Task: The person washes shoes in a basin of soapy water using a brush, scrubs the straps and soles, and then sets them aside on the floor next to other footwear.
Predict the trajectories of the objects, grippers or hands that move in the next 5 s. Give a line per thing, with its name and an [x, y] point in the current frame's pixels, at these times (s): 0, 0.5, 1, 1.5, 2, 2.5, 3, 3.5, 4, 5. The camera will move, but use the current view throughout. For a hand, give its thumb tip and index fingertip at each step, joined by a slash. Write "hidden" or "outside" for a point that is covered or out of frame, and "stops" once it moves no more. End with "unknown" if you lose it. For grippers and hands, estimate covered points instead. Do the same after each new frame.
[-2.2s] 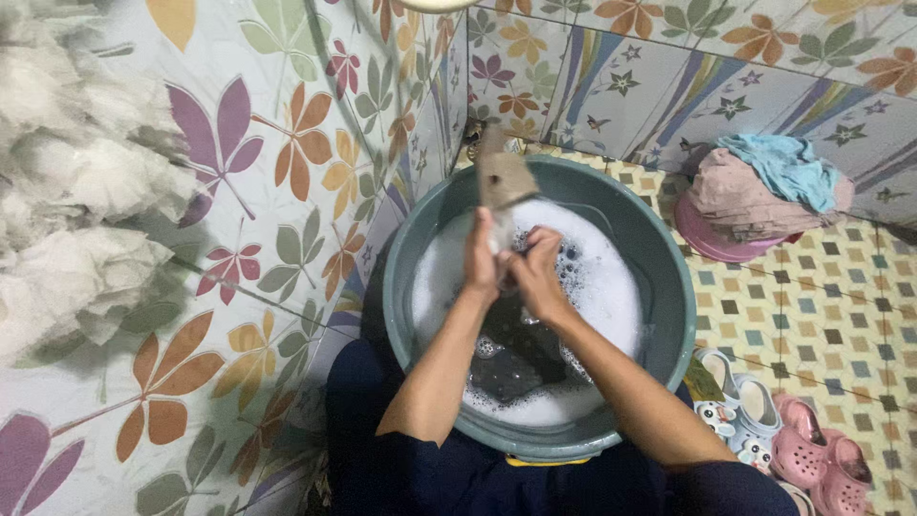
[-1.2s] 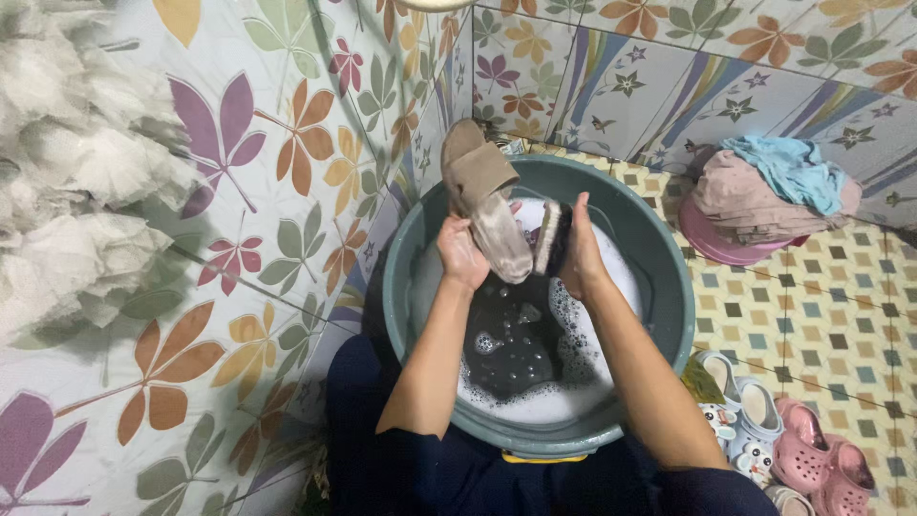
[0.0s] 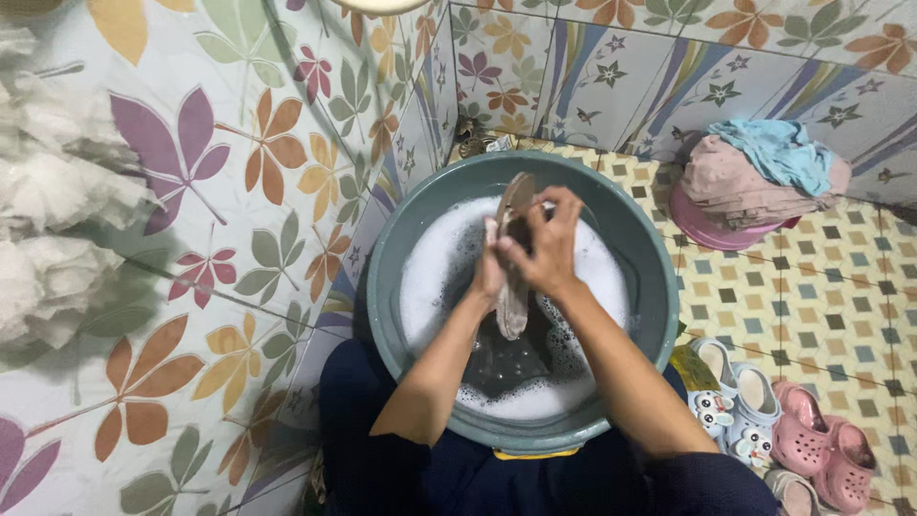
dark scrub brush: [527, 229] [531, 228] [541, 225] [536, 224] [510, 239] [490, 261] [524, 227] [532, 223] [530, 222] [567, 216]
left hand: [497, 229]/[522, 220] [489, 222]/[528, 225] [495, 223]/[532, 226] [493, 225]/[530, 215] [488, 226]/[526, 217] [505, 240]/[527, 223] [479, 225]/[521, 217] [485, 224]/[525, 216] [488, 226]/[523, 213] [483, 216]/[501, 210]
right hand: [498, 245]/[521, 209] [513, 235]/[530, 211] [528, 218]/[545, 200] [519, 224]/[538, 203] [488, 250]/[505, 220] [473, 273]/[488, 243] [507, 241]/[518, 218] [519, 221]/[536, 204] [512, 223]/[533, 201] [587, 188]/[567, 191]

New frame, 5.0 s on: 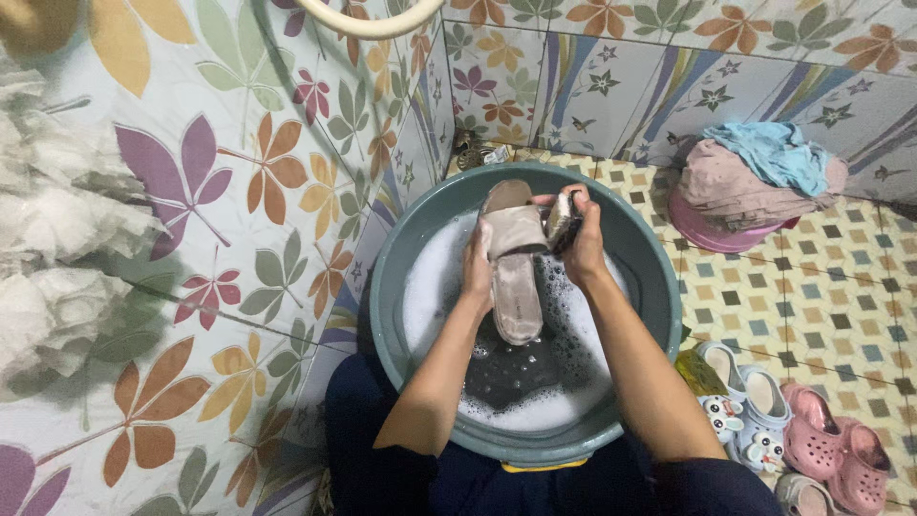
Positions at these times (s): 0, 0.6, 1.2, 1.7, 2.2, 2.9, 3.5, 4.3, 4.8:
beige slide sandal: [513, 259] [515, 259] [528, 265] [524, 277] [526, 281] [522, 275] [518, 282] [514, 264] [508, 257]
dark scrub brush: [563, 222] [560, 221] [551, 219] [562, 217] [563, 214] [552, 223] [545, 229] [535, 235] [527, 243]
left hand: [481, 225]/[499, 218] [495, 234]/[486, 216] [513, 241]/[500, 217] [518, 251]/[512, 224] [523, 261]/[518, 229] [521, 252]/[515, 220] [522, 262]/[524, 227] [513, 265]/[516, 239] [517, 253]/[515, 225]
right hand: [582, 194]/[562, 197] [573, 208]/[564, 203] [547, 216]/[562, 179] [562, 204]/[573, 190] [548, 200]/[570, 189] [538, 209]/[559, 186] [530, 223]/[552, 209] [522, 225]/[546, 215] [507, 243]/[529, 222]

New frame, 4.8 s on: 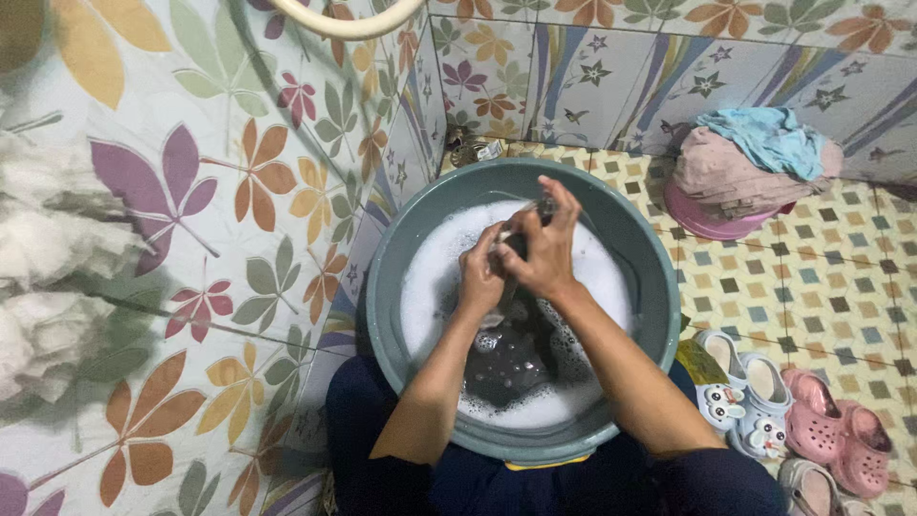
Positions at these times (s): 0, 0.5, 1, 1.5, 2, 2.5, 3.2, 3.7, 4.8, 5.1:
beige slide sandal: [503, 255] [496, 255] [509, 259] [518, 272] [515, 258] [508, 250] [504, 250] [509, 251] [498, 257] [488, 252]
dark scrub brush: [521, 241] [505, 251] [531, 230] [538, 229] [560, 213] [540, 223] [544, 228] [539, 228] [530, 241] [540, 248]
left hand: [512, 251]/[509, 222] [516, 252]/[509, 223] [501, 256]/[507, 222] [521, 260]/[514, 224] [513, 248]/[506, 233] [504, 246]/[500, 229] [499, 241]/[494, 232] [503, 239]/[500, 236] [498, 243]/[489, 231] [485, 236]/[475, 218]
right hand: [501, 241]/[522, 219] [487, 260]/[511, 223] [515, 235]/[543, 196] [520, 227]/[539, 197] [557, 200]/[558, 184] [541, 222]/[523, 206] [549, 211]/[534, 206] [541, 215]/[526, 204] [534, 216]/[517, 217] [556, 206]/[531, 228]

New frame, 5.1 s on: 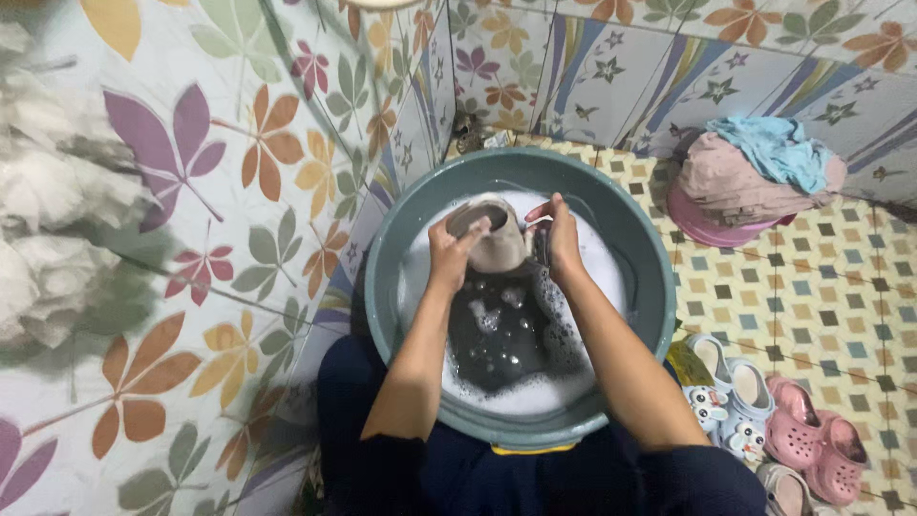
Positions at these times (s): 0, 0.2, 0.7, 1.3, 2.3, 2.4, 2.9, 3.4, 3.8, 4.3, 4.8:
beige slide sandal: [490, 241] [490, 250] [490, 338] [502, 256] [474, 236] [460, 230] [436, 219] [441, 223] [491, 236] [485, 237] [445, 236]
dark scrub brush: [542, 241] [542, 238] [551, 218] [543, 226] [536, 210] [519, 223] [463, 240] [479, 248] [491, 223] [484, 224] [481, 285]
left hand: [487, 225]/[479, 206] [482, 226]/[477, 212] [485, 291]/[482, 279] [480, 221]/[475, 210] [410, 215]/[459, 195] [389, 219]/[434, 189] [382, 219]/[424, 191] [386, 216]/[426, 192] [444, 220]/[471, 204] [439, 219]/[472, 206] [385, 219]/[436, 199]
right hand: [559, 199]/[534, 221] [568, 203]/[530, 225] [549, 191]/[544, 202] [518, 231]/[525, 218] [556, 189]/[556, 184] [522, 212]/[533, 198] [470, 258]/[479, 239] [484, 271]/[505, 235] [499, 240]/[514, 217] [493, 239]/[508, 220] [493, 313]/[508, 306]

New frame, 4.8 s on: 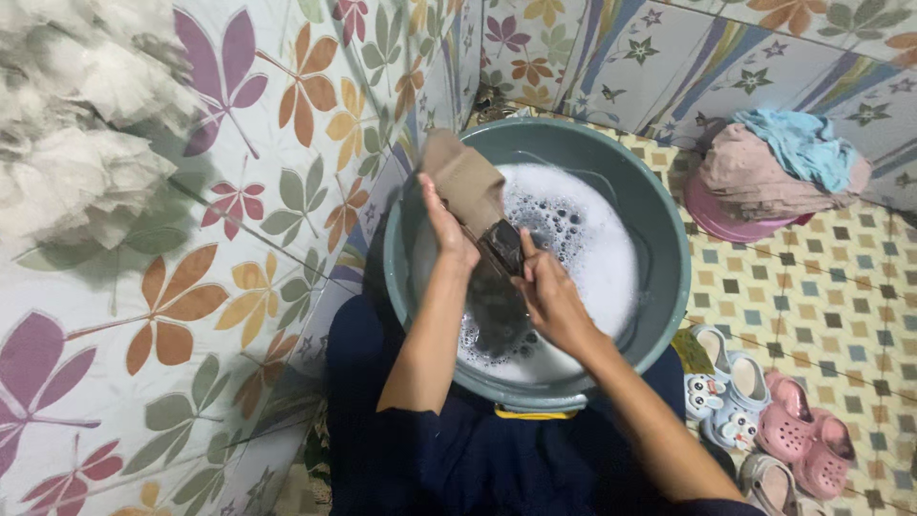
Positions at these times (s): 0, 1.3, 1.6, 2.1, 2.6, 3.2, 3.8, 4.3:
beige slide sandal: [474, 202] [481, 314] [486, 309] [486, 315] [490, 315] [490, 314] [486, 311] [500, 313]
dark scrub brush: [509, 252] [511, 345] [495, 328] [513, 354] [503, 332] [491, 323] [478, 302] [501, 329]
left hand: [418, 177]/[469, 164] [427, 299]/[484, 286] [434, 298]/[483, 285] [429, 300]/[483, 284] [435, 297]/[487, 284] [437, 299]/[486, 285] [445, 298]/[490, 284] [448, 298]/[493, 288]
right hand: [517, 282]/[534, 275] [525, 378]/[530, 352] [489, 334]/[501, 317] [528, 381]/[545, 368] [510, 354]/[517, 329] [487, 335]/[499, 319] [493, 317]/[494, 303] [506, 343]/[511, 318]

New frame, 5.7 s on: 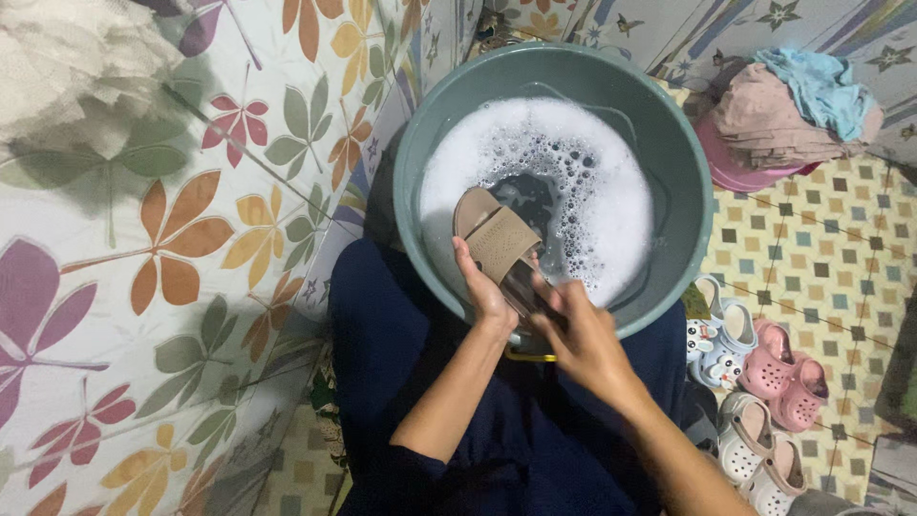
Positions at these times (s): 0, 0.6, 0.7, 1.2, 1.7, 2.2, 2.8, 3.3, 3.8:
beige slide sandal: [506, 258] [512, 267] [504, 261] [519, 274] [507, 262] [511, 261] [511, 267] [511, 263] [518, 263]
dark scrub brush: [533, 290] [542, 300] [526, 281] [560, 291] [506, 248] [532, 284] [549, 317] [531, 276] [536, 271]
right hand: [540, 320]/[561, 299] [553, 329]/[573, 315] [531, 299]/[545, 281] [581, 314]/[586, 297] [520, 265]/[513, 244] [544, 321]/[551, 296] [563, 345]/[580, 317] [526, 297]/[539, 258] [529, 283]/[538, 231]

